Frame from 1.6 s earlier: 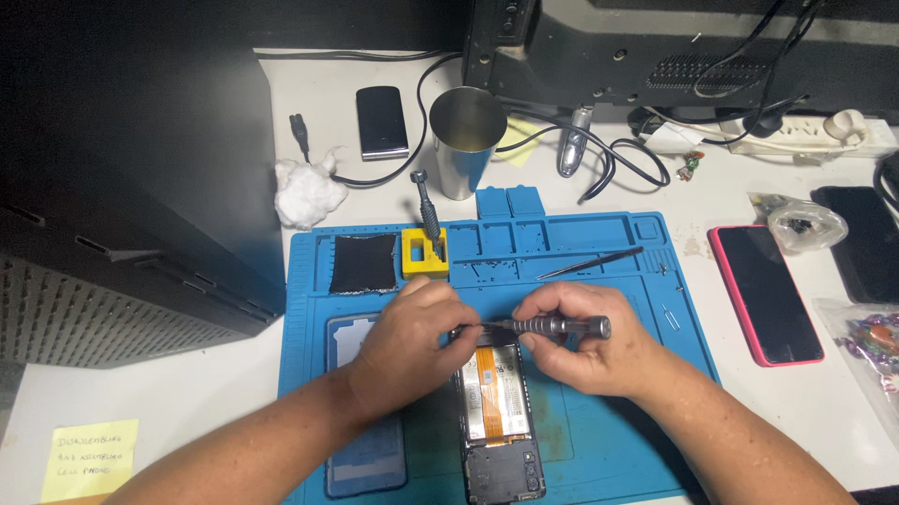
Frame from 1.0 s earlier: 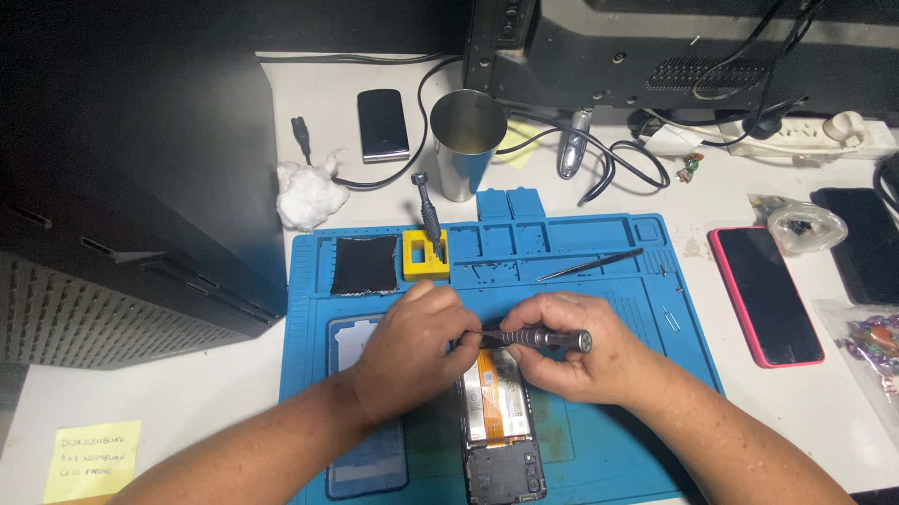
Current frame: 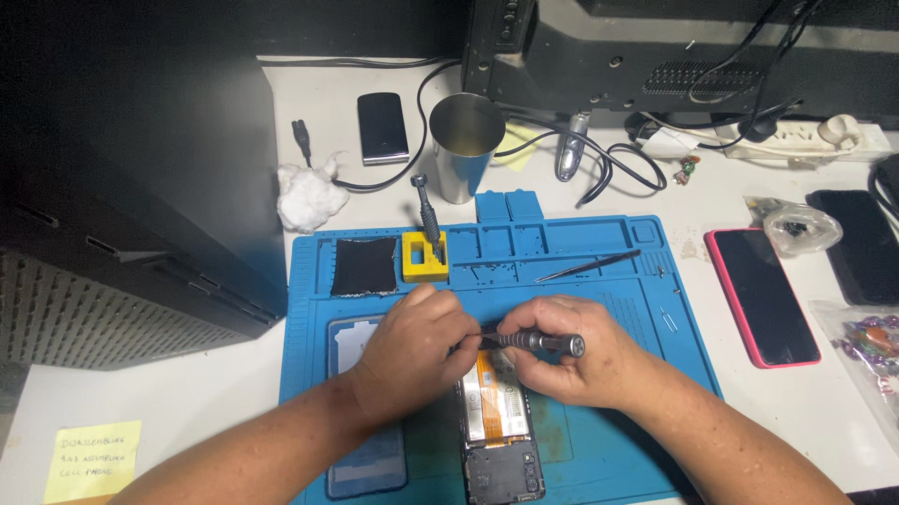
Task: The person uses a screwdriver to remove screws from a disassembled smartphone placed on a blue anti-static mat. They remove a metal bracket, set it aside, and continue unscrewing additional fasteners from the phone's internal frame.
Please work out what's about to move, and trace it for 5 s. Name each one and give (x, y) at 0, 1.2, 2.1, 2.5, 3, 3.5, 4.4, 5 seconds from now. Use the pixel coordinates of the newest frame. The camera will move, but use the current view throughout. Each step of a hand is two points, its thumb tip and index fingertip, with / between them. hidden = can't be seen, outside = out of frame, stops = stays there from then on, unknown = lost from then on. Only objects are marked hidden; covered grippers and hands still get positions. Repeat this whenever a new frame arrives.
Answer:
gray metal precision screwdriver: (537, 342) (572, 309) (544, 322) stops
left hand: (473, 335)/(474, 337) (417, 327)/(419, 324) (464, 373)/(463, 356) (471, 373)/(478, 354) (478, 377)/(472, 364) (480, 382)/(481, 354) (478, 374)/(484, 350) (475, 366)/(479, 353)
right hand: (509, 351)/(504, 333) (548, 328)/(541, 323) (524, 343)/(517, 330) stops

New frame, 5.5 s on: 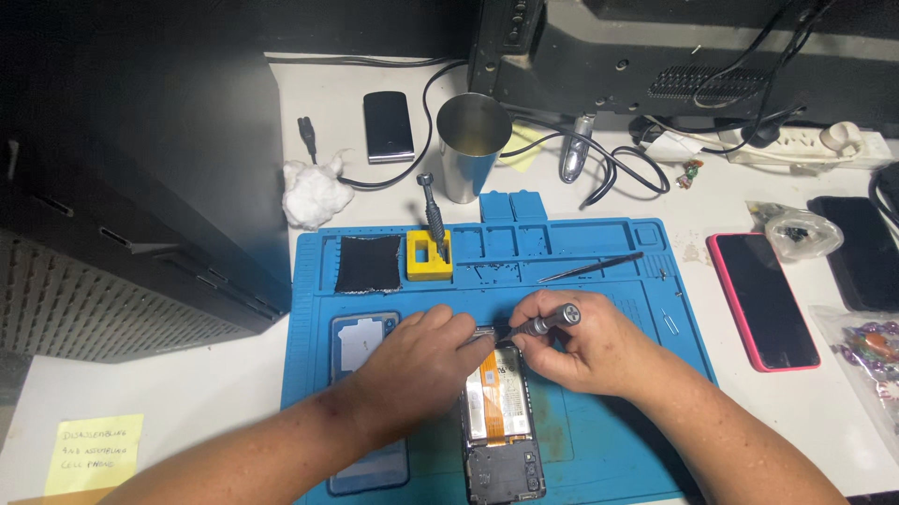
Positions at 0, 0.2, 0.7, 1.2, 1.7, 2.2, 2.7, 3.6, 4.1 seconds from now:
gray metal precision screwdriver: (542, 324) (543, 320) (541, 316) (551, 310) (549, 316) (553, 320) (554, 322) (552, 326) (559, 313)
left hand: (488, 376)/(483, 352) (485, 381)/(483, 353) (482, 370)/(484, 350) (482, 356)/(489, 343) (487, 352)/(494, 351) (487, 350)/(494, 350) (485, 351)/(493, 351) (486, 347)/(493, 343) (483, 342)/(491, 329)
right hand: (521, 340)/(515, 329) (520, 338)/(516, 329) (516, 334)/(516, 325) (530, 327)/(525, 319) (526, 334)/(517, 323) (529, 336)/(523, 325) (528, 338)/(523, 325) (525, 344)/(518, 325) (532, 327)/(526, 313)

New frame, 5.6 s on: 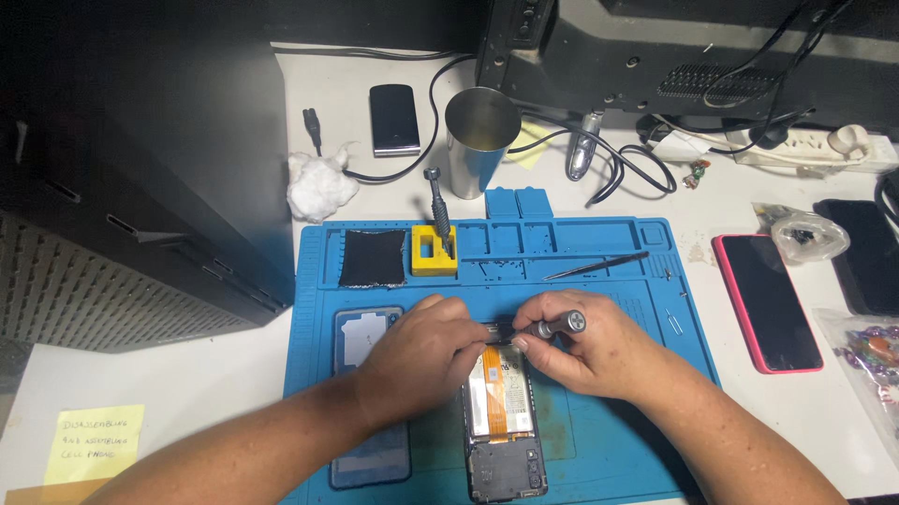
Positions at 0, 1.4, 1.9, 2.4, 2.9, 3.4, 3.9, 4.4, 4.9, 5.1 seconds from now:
gray metal precision screwdriver: (551, 327) (546, 334) (533, 333) (535, 325) (523, 310) (526, 312) (526, 311) (523, 313) (527, 308) (529, 317)
left hand: (481, 343)/(488, 348) (476, 345)/(492, 349) (536, 355)/(520, 329) (527, 333)/(532, 334) (520, 322)/(524, 325) (518, 325)/(524, 321) (520, 323)/(529, 319) (521, 322)/(528, 322) (520, 320)/(529, 316) (516, 319)/(539, 324)
right hand: (519, 341)/(519, 329) (514, 346)/(516, 334) (510, 357)/(525, 331) (514, 349)/(512, 331) (504, 344)/(513, 335) stops

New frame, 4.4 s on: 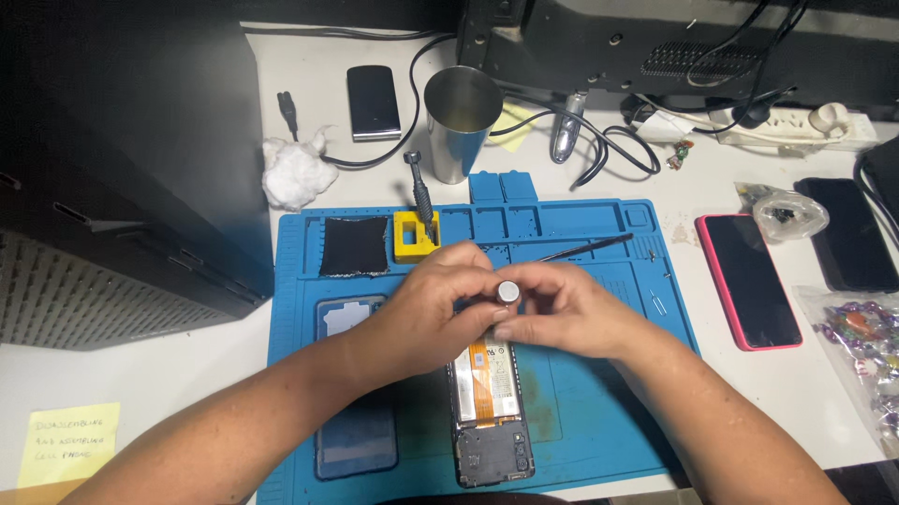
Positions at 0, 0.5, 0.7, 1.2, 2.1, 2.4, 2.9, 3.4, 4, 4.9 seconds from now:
gray metal precision screwdriver: (506, 297) (510, 292) (512, 301) (536, 292) (550, 271) (556, 274) (554, 285) (546, 278) (541, 276) (536, 282)
left hand: (503, 306)/(511, 306) (502, 305)/(512, 300) (498, 303)/(521, 308) (462, 323)/(461, 317) (469, 354)/(456, 325) (468, 352)/(463, 317) (475, 357)/(483, 317) stops
right hand: (490, 340)/(488, 307) (485, 333)/(494, 319) (488, 333)/(507, 318) (499, 287)/(536, 308) (514, 275)/(528, 281) (522, 279)/(532, 284) (525, 307)/(525, 296) (525, 305)/(520, 282) (522, 302)/(515, 279) (518, 309)/(516, 284)

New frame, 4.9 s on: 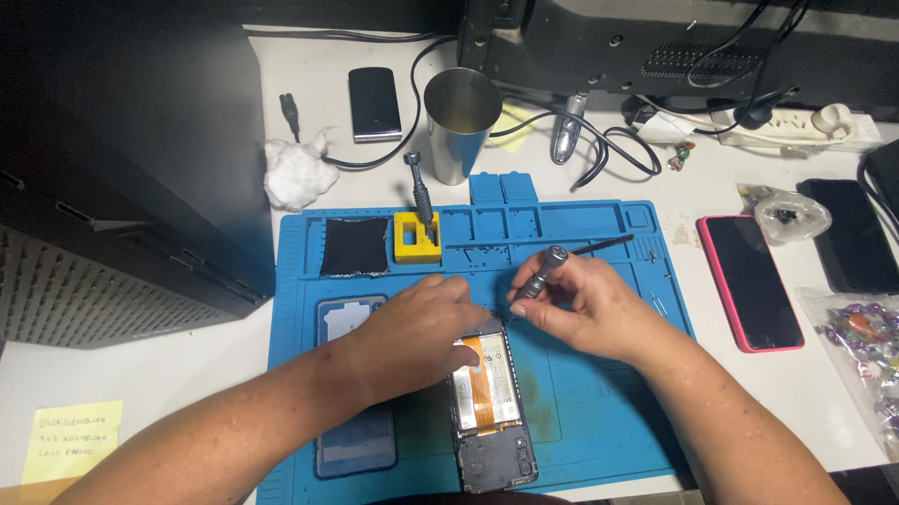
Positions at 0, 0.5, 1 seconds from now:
left hand: (475, 354)/(482, 321) (475, 344)/(490, 330) (470, 331)/(485, 336)

